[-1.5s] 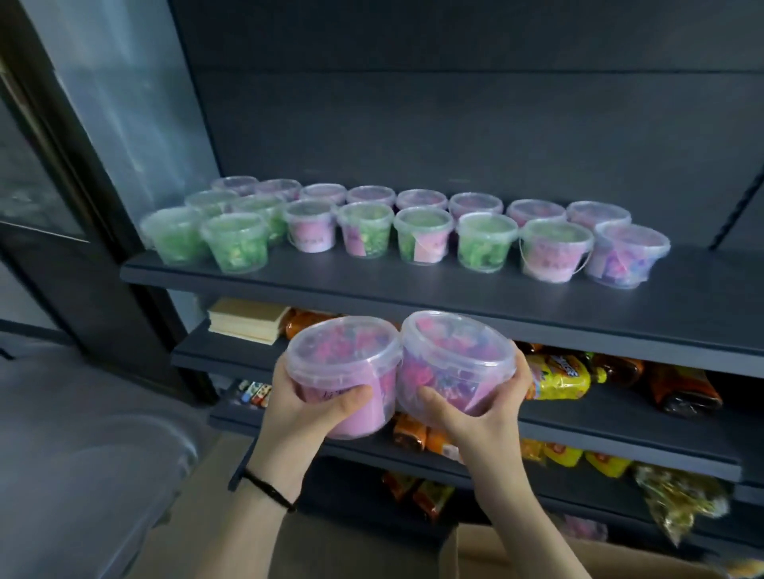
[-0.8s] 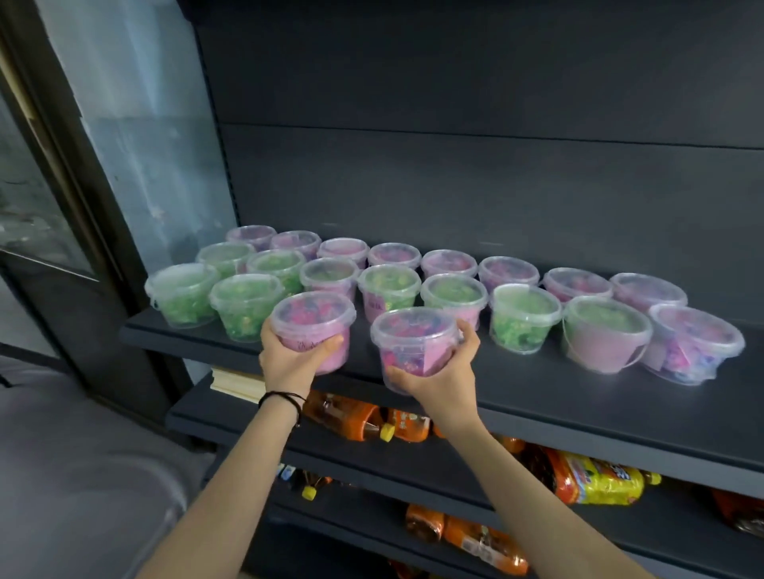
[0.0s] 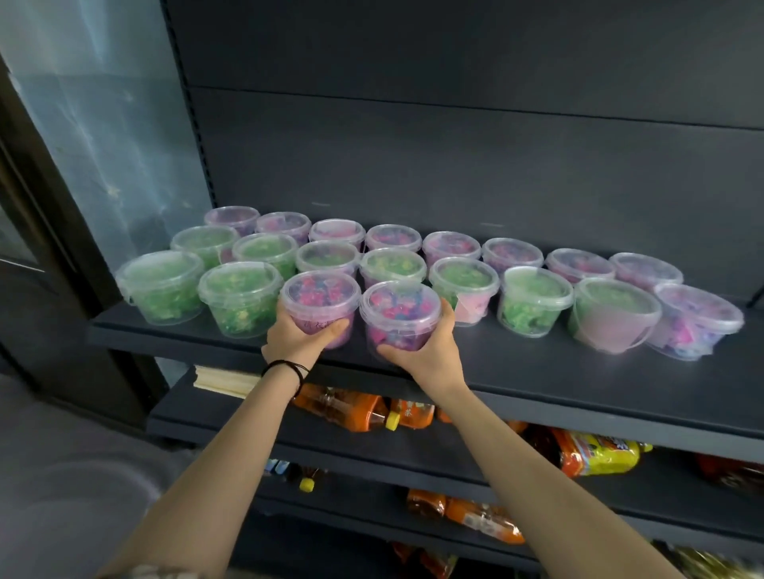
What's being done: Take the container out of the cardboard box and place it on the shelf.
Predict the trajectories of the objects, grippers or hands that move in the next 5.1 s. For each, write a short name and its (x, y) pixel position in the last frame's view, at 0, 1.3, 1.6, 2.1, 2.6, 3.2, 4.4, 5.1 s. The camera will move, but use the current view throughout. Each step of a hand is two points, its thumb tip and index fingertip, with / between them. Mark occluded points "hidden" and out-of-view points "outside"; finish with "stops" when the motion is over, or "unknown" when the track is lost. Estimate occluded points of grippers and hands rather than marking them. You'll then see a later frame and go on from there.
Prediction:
clear tub of pink pods: hidden outside outside outside outside outside (695, 557) (495, 340)
clear tub of green pods: hidden outside outside outside outside outside outside (579, 343)
left hand: (351, 318)/(297, 297) outside outside outside outside outside (745, 578)/(558, 480) (523, 360)/(447, 335)
right hand: (377, 348)/(439, 297) outside outside outside outside outside outside (548, 365)/(621, 313)

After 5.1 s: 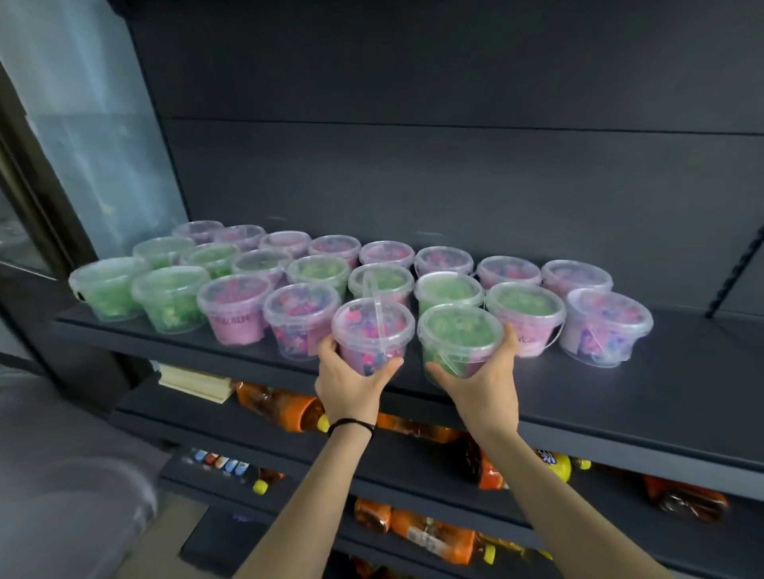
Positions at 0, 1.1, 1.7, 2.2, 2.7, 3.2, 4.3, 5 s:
clear tub of green pods: outside outside outside outside outside outside (556, 447) (542, 368)
clear tub of green pods: outside outside outside outside outside outside (705, 454) (623, 376)
left hand: (403, 359)/(338, 334) outside outside outside outside outside (641, 491)/(542, 421) (622, 394)/(512, 346)
right hand: (426, 365)/(504, 315) outside outside outside outside outside (750, 544)/outside (626, 404)/(705, 356)

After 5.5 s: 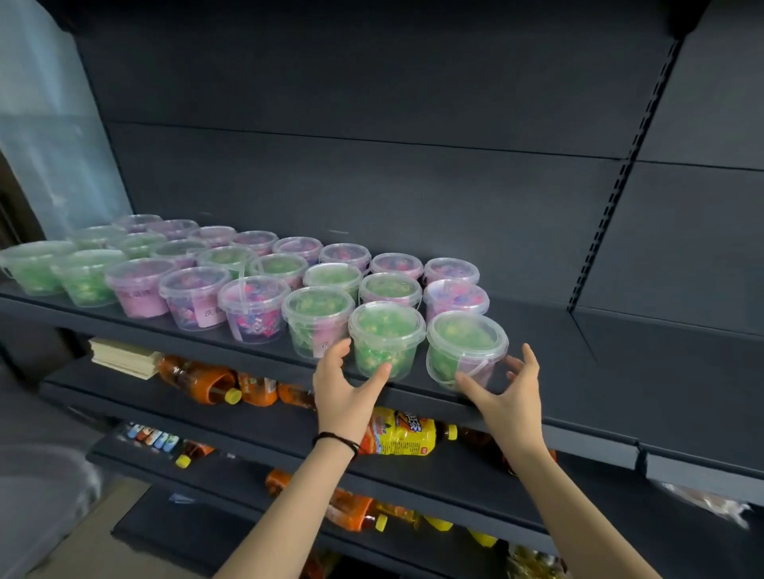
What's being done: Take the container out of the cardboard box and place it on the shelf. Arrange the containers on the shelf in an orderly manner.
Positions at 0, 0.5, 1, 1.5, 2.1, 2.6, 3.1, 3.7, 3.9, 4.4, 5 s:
clear tub of pink pods: (141, 288) (141, 288) (141, 288) (141, 288) (139, 283) (160, 232) (289, 228) stops
clear tub of green pods: (278, 269) (278, 269) (278, 269) (278, 269) (278, 269) (278, 269) (278, 269) (278, 269) (278, 269) (267, 261) (130, 237)
left hand: (391, 365)/(354, 339) (202, 405)/(183, 385) outside (32, 272)/(10, 253) (84, 262)/(81, 244) (87, 261)/(81, 229) (119, 270)/(76, 226) (120, 272)/(90, 240) (116, 271)/(101, 246) (103, 267)/(79, 246) (101, 269)/(77, 247)
right hand: (456, 377)/(521, 341) (354, 408)/(386, 366) (106, 331)/(158, 296) (94, 268)/(132, 237) (93, 282)/(157, 255) (117, 219)/(173, 208) (257, 214)/(295, 210) (259, 224)/(291, 204) (252, 259)/(296, 242) (232, 256)/(285, 245) (95, 237)/(140, 211)

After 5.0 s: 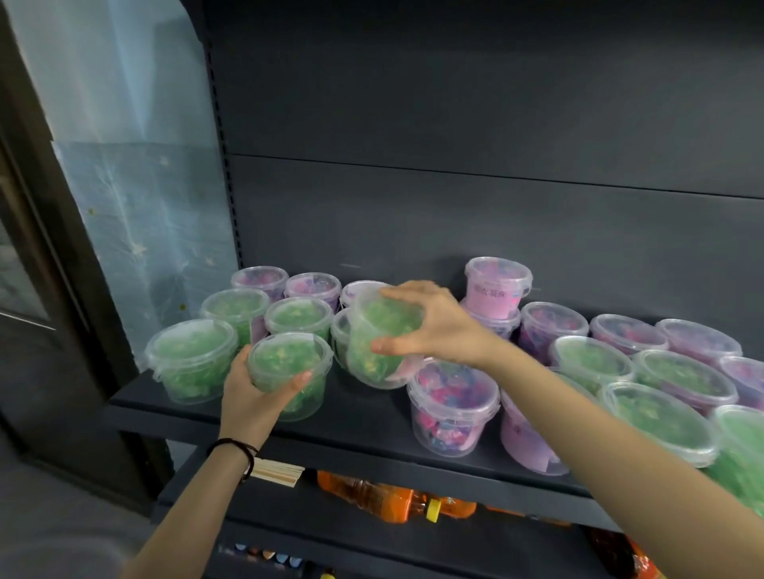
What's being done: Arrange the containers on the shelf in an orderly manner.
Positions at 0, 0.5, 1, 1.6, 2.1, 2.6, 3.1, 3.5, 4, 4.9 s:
clear tub of pink pods: (452, 406) (452, 406) (452, 406) (468, 403) (506, 379) (517, 366) stops
clear tub of green pods: (387, 338) (354, 388) (357, 382) stops
clear tub of green pods: (591, 363) (591, 363) (591, 363) (591, 363) (591, 363) (591, 363) (586, 357) (564, 309) (433, 394) (446, 398)
left hand: (310, 375)/(275, 346) (290, 376)/(242, 339) (305, 382)/(287, 342) (368, 394)/(332, 348) (369, 393)/(331, 352) (371, 393)/(332, 353) (371, 393)/(332, 356) (376, 393)/(335, 351) (378, 391)/(333, 346) (348, 341)/(328, 318)
right hand: (368, 350)/(375, 294) (327, 401)/(336, 350) (395, 387)/(401, 333) (454, 419)/(449, 356) (486, 385)/(496, 347) (550, 347)/(571, 327) (554, 368)/(572, 341) (540, 313)/(552, 271) (415, 409)/(412, 348) (423, 320)/(423, 313)

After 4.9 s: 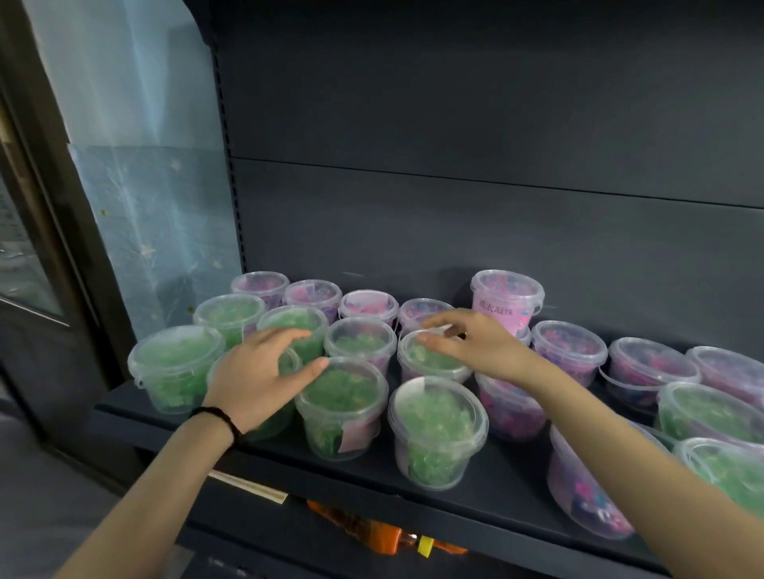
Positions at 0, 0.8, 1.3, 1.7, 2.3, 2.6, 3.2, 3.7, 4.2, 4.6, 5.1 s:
clear tub of green pods: (710, 417) (710, 417) (710, 417) (710, 417) (710, 417) (710, 417) (710, 417) (712, 420) (742, 359) (492, 301) (351, 265)
clear tub of pink pods: (313, 296) (318, 293) (323, 264) (410, 286) (541, 346) (539, 345) (531, 350) stops
clear tub of pink pods: (368, 306) (361, 306) (372, 276) (493, 304) (599, 383) (601, 382) (612, 394) stops
left hand: (327, 361)/(314, 333) (338, 310)/(316, 276) (344, 265)/(324, 242) (435, 289)/(404, 238) (582, 357)/(539, 292) (592, 356)/(530, 289) outside/(717, 386) outside/(727, 438) outside/(689, 320) (510, 337)/(473, 277) (323, 277)/(311, 246)
right hand: (414, 340)/(417, 331) (338, 317)/(372, 304) (356, 279)/(382, 250) (484, 303)/(490, 267) (585, 393)/(581, 342) (597, 407)/(585, 356) (698, 431)/(678, 394) (702, 435)/(679, 382) (732, 354)/(697, 298) (479, 300)/(466, 256) (328, 264)/(351, 238)

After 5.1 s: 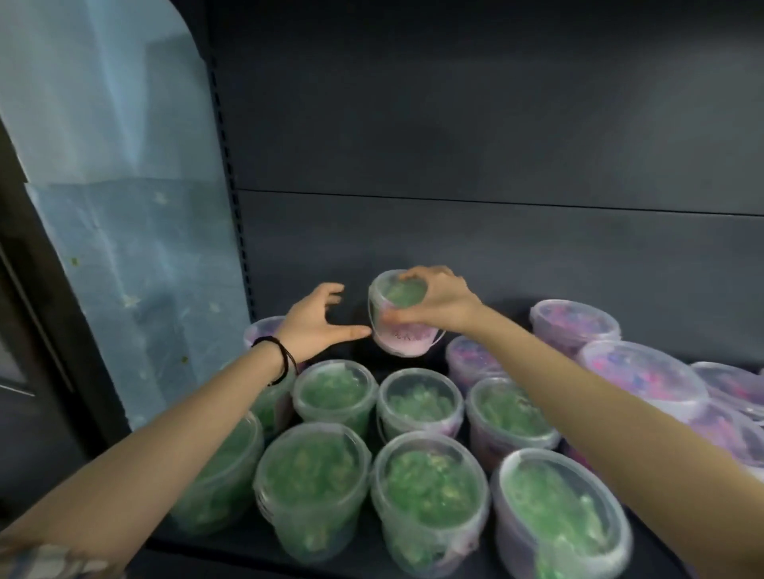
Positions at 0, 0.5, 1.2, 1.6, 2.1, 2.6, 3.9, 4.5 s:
clear tub of green pods: outside outside outside outside outside outside outside (441, 327)
clear tub of green pods: (403, 313) (390, 351) (406, 356) (406, 356) (406, 356) (406, 356) (406, 356) hidden
clear tub of pink pods: (266, 333) (287, 339) (363, 305) (550, 341) outside outside outside outside
left hand: (374, 331)/(346, 290) (317, 339)/(271, 314) (384, 317)/(355, 255) (585, 343)/(524, 263) outside outside/(740, 351) outside (439, 319)/(412, 285)
right hand: (380, 316)/(395, 278) (369, 369)/(390, 332) (382, 318)/(400, 269) (581, 340)/(563, 276) outside outside outside (435, 320)/(406, 269)

